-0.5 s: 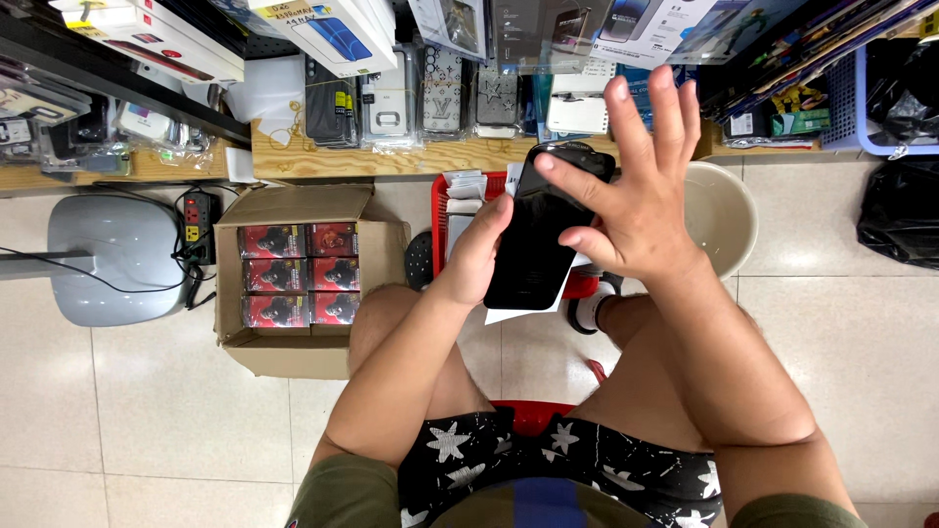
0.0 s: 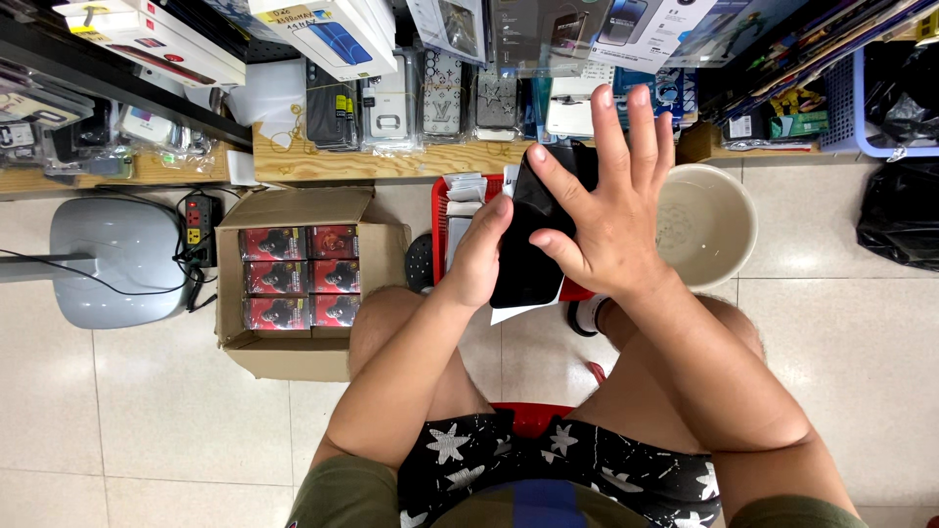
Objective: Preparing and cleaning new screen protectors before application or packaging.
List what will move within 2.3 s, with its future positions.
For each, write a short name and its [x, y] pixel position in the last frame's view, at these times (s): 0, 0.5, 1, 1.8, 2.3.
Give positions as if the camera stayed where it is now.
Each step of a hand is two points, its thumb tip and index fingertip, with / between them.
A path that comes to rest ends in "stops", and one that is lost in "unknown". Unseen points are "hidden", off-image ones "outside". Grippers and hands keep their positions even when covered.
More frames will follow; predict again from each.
black smartphone with screen protector: [534, 235] [524, 213] [513, 226] [453, 175] [463, 172]
white cleaning wipe: [511, 177] hidden hidden [532, 171] [577, 163]
left hand: [509, 200]/[548, 200] [481, 187]/[524, 169] [485, 184]/[537, 163] [405, 148]/[476, 127] [416, 142]/[487, 128]
right hand: [539, 248]/[531, 152] [559, 222]/[568, 121] [510, 265]/[499, 178] [556, 182]/[539, 162] [617, 145]/[621, 154]

